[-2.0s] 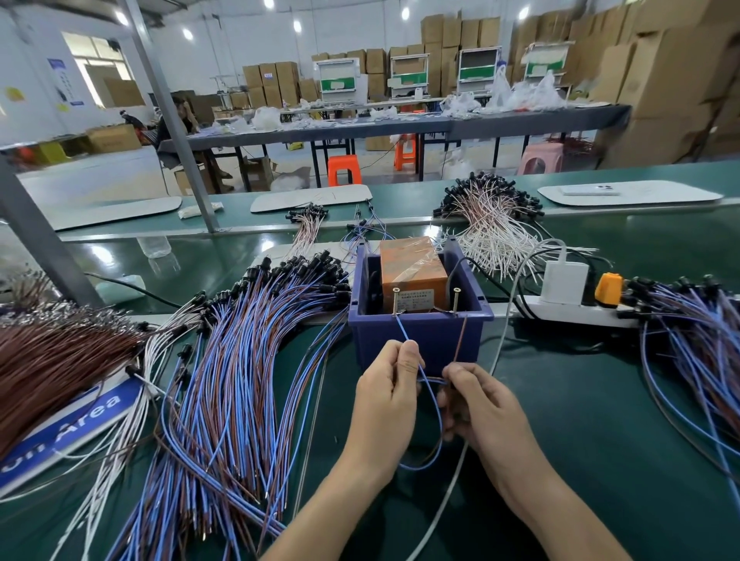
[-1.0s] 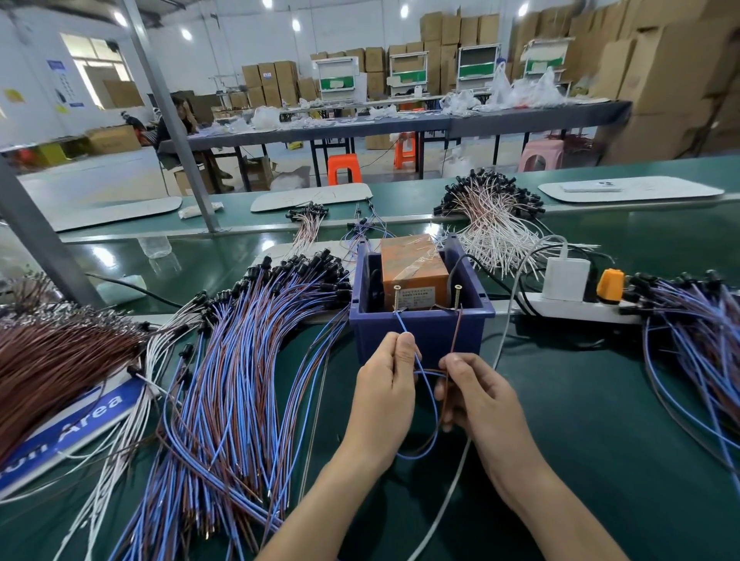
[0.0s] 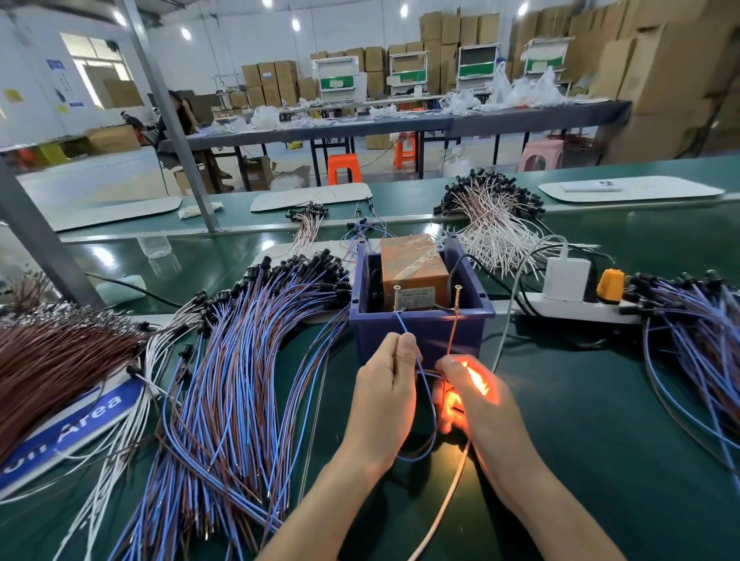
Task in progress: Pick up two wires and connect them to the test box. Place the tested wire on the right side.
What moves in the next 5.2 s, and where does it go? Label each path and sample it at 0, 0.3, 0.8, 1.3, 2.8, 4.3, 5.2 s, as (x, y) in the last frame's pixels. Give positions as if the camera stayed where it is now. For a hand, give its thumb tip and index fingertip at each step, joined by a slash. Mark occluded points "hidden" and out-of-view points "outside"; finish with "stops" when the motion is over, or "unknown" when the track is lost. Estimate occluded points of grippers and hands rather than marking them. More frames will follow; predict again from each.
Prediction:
blue and brown wire pair with small bulb: (428, 449) (435, 454) (442, 469) (579, 421) hidden hidden hidden
blue and brown wire pair with small bulb: hidden hidden hidden hidden hidden (332, 237) (427, 392)
left hand: (410, 337)/(422, 367) (419, 342)/(429, 364) (438, 379)/(450, 376) (525, 316)/(539, 326) (320, 305)/(316, 327) (282, 183)/(302, 194) (444, 375)/(457, 364)
right hand: (440, 357)/(429, 368) (452, 361)/(437, 373) (450, 364)/(438, 371) (695, 384)/(670, 375) (420, 378)/(402, 386) (447, 260)/(419, 239) (431, 384)/(410, 379)

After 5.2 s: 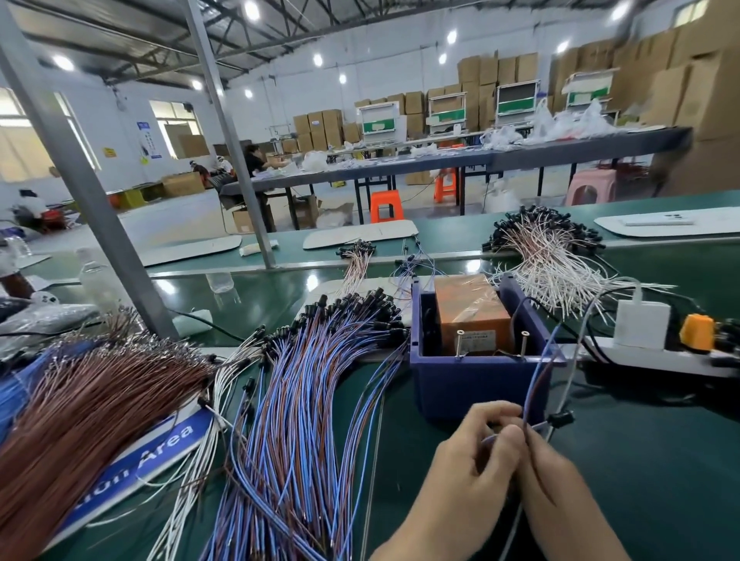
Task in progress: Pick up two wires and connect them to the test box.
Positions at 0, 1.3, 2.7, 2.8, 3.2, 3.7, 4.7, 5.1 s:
blue and brown wire pair with small bulb: (497, 445) (537, 534) (519, 553) (518, 555) (526, 528) (543, 526) (523, 513) (522, 513)
left hand: (518, 428)/(531, 418) (516, 432)/(518, 442) (502, 397)/(515, 393) (499, 397)/(515, 395) (456, 384)/(479, 383) (446, 386)/(447, 362) (446, 376)/(451, 378) (445, 374)/(450, 375)
right hand: (499, 436)/(477, 430) (540, 421)/(519, 408) (503, 417)/(485, 407) (505, 417)/(485, 411) (544, 407)/(530, 402) (570, 399)/(559, 379) (550, 379)/(537, 370) (547, 382)/(536, 371)

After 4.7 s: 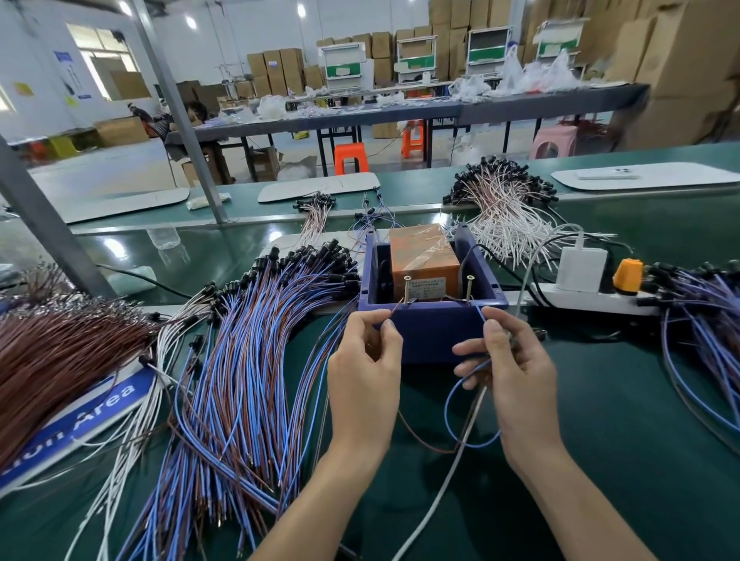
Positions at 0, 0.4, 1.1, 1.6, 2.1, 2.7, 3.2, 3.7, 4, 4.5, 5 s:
blue and brown wire pair with small bulb: (458, 442) (457, 442) (458, 443) (457, 442) (460, 444) (457, 487) (495, 507) (463, 499) (465, 478) (441, 457) (442, 459)
left hand: (391, 322)/(396, 323) (390, 320)/(396, 321) (392, 320)/(398, 322) (391, 319)/(396, 320) (392, 316)/(396, 324) (448, 349)/(446, 354) (443, 351)/(467, 348) (436, 343)/(451, 325) (413, 330)/(430, 317) (392, 309)/(399, 310) (397, 309)/(404, 310)
right hand: (490, 321)/(479, 313) (488, 323)/(479, 313) (487, 322)/(477, 313) (489, 323)/(478, 314) (493, 326)/(482, 315) (454, 355)/(433, 357) (461, 359)/(441, 375) (444, 359)/(422, 352) (473, 350)/(457, 346) (493, 346)/(484, 327) (488, 342)/(479, 320)

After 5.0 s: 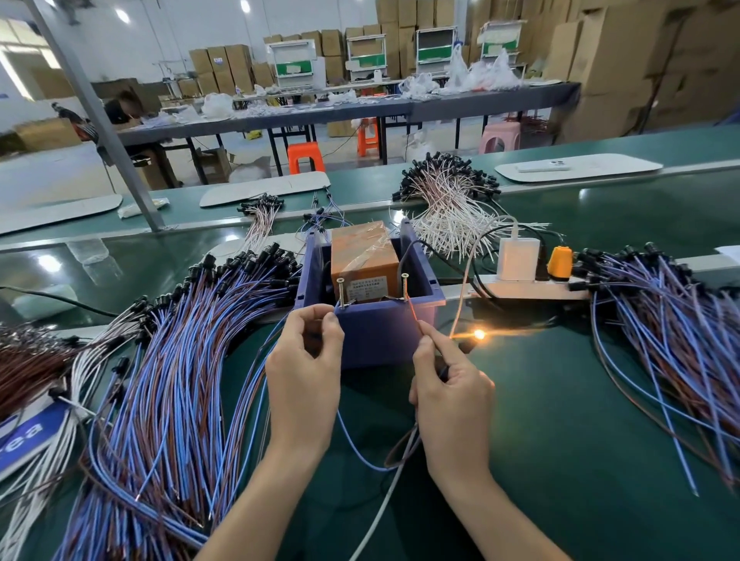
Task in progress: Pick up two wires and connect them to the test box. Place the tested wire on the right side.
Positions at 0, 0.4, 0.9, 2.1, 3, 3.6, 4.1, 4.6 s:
blue and brown wire pair with small bulb: (383, 467) (382, 467) (386, 460) outside outside (733, 351) hidden hidden
left hand: (332, 313)/(338, 314) (332, 314)/(338, 315) (349, 326)/(360, 311) (642, 295)/(647, 282) (528, 337)/(548, 332) (461, 354)/(482, 343) (266, 286)/(274, 277) (192, 297)/(181, 293)
right hand: (426, 340)/(416, 318) (423, 341)/(415, 319) (429, 341)/(413, 337) (718, 299)/(684, 294) outside (678, 243)/(626, 244) (445, 326)/(423, 308) (397, 379)/(386, 390)

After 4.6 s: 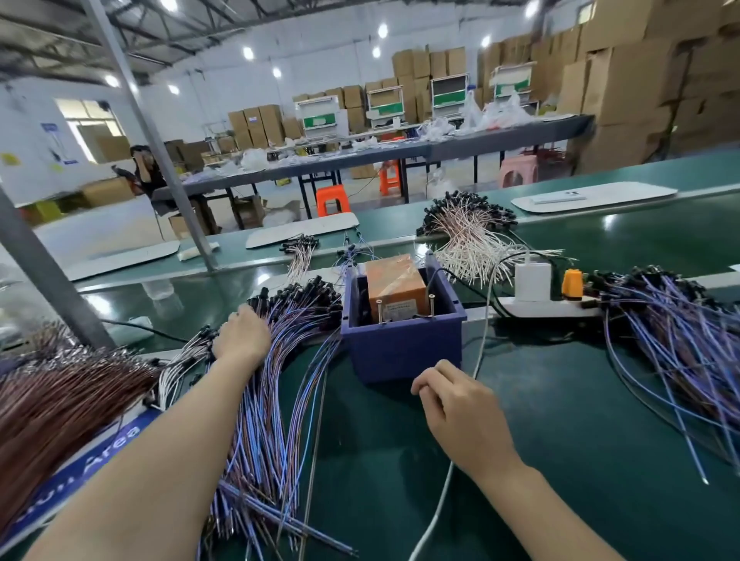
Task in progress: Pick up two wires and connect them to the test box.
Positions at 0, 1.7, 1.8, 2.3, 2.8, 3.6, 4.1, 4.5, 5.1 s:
blue and brown wire pair with small bulb: hidden (214, 359) (212, 360) (195, 199) (338, 231) (423, 407) (413, 398) (425, 421) (420, 400)
left hand: (255, 321)/(244, 319) (230, 314)/(235, 322) (226, 311)/(238, 319) (167, 110)/(195, 106) (280, 154)/(326, 147) (412, 380)/(435, 361) (418, 368)/(423, 365) (412, 379)/(431, 375) (422, 376)/(413, 375)
right hand: (429, 382)/(420, 392) (440, 377)/(429, 387) (441, 377)/(429, 386) (442, 374)/(425, 377) (400, 312)/(366, 307) (414, 370)/(392, 355) (406, 382)/(393, 350) (416, 365)/(393, 354) (420, 358)/(402, 356)

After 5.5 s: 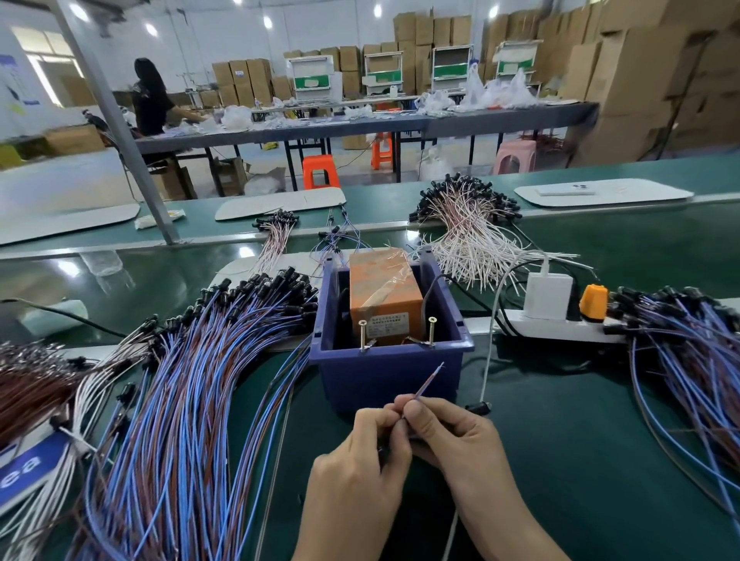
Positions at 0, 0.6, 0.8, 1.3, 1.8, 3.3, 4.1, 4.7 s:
blue and brown wire pair with small bulb: (407, 457) (400, 493) (396, 513) (415, 491) outside (414, 516) (407, 533) (405, 535)
left hand: (412, 429)/(403, 430) (365, 418)/(370, 405) (363, 419)/(366, 390) (351, 414)/(353, 377) (356, 400)/(369, 388) (333, 394)/(345, 376) (333, 394)/(343, 374) (340, 396)/(349, 378)
right hand: (408, 407)/(391, 398) (433, 389)/(417, 377) (442, 390)/(429, 364) (467, 369)/(459, 358) (406, 398)/(408, 425) (468, 355)/(458, 368) (447, 351)/(438, 367) (445, 350)/(439, 368)

